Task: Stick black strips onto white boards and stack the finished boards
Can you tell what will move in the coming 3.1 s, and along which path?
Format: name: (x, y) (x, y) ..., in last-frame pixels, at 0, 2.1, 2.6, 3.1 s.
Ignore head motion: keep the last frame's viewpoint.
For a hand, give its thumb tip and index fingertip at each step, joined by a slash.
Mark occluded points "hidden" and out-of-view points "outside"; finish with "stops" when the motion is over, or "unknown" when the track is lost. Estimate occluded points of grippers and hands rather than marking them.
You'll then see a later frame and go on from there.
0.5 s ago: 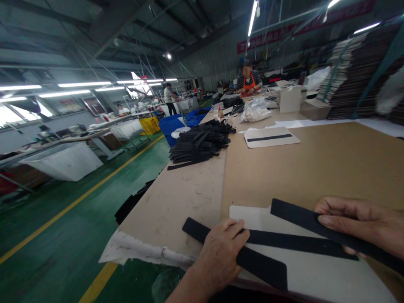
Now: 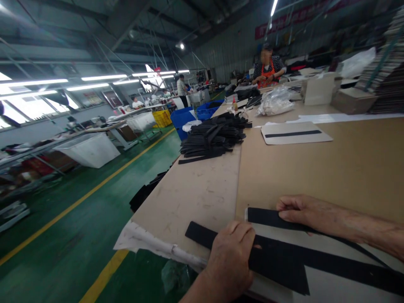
bunch of black strips: (246, 254) (231, 246) stops
black strip: (309, 227) (302, 225) (301, 223) (298, 224)
left hand: (252, 252)/(258, 236) (238, 236)/(253, 229) (238, 234)/(252, 227) (235, 246)/(252, 220)
right hand: (275, 217)/(285, 220) (366, 235)/(372, 238) (365, 233)/(370, 234) (372, 237)/(358, 237)

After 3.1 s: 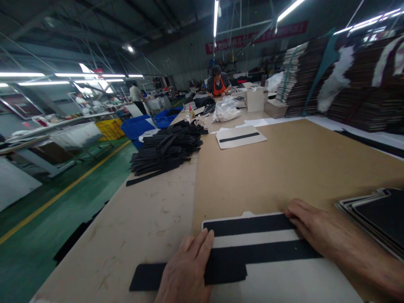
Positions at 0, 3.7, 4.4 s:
bunch of black strips: (188, 274) (210, 175) (196, 177)
white board: (240, 137) (245, 151) (243, 175)
left hand: (195, 274)/(211, 234) (225, 172)/(226, 170) (206, 172)/(210, 169)
right hand: (297, 218)/(290, 220) (267, 161)/(267, 161) (269, 192)/(265, 181)

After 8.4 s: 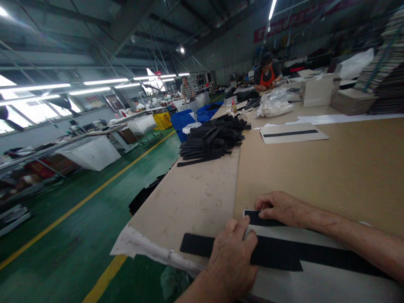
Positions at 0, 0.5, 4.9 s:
bunch of black strips: (240, 251) (230, 248) (216, 262)
white board: (316, 261) (316, 261) (327, 270)
left hand: (253, 262)/(255, 235) (238, 255)/(253, 232) (238, 260)/(244, 258)
right hand: (263, 217)/(259, 215) (368, 231)/(369, 232) outside/(294, 266)

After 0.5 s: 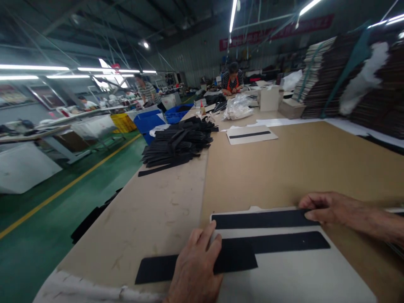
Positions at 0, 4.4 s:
bunch of black strips: (197, 263) (178, 289)
white board: (275, 252) (281, 259)
left hand: (206, 268)/(220, 238) (203, 277)/(210, 272)
right hand: (304, 216)/(305, 216) outside/(255, 264)

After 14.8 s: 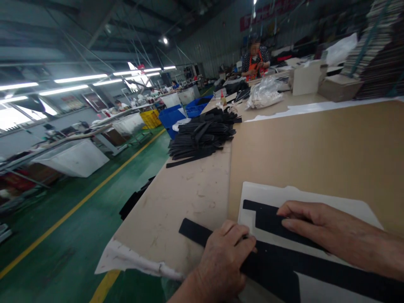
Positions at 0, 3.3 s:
bunch of black strips: (237, 254) (220, 242)
left hand: (245, 256)/(258, 244) (236, 242)/(251, 228)

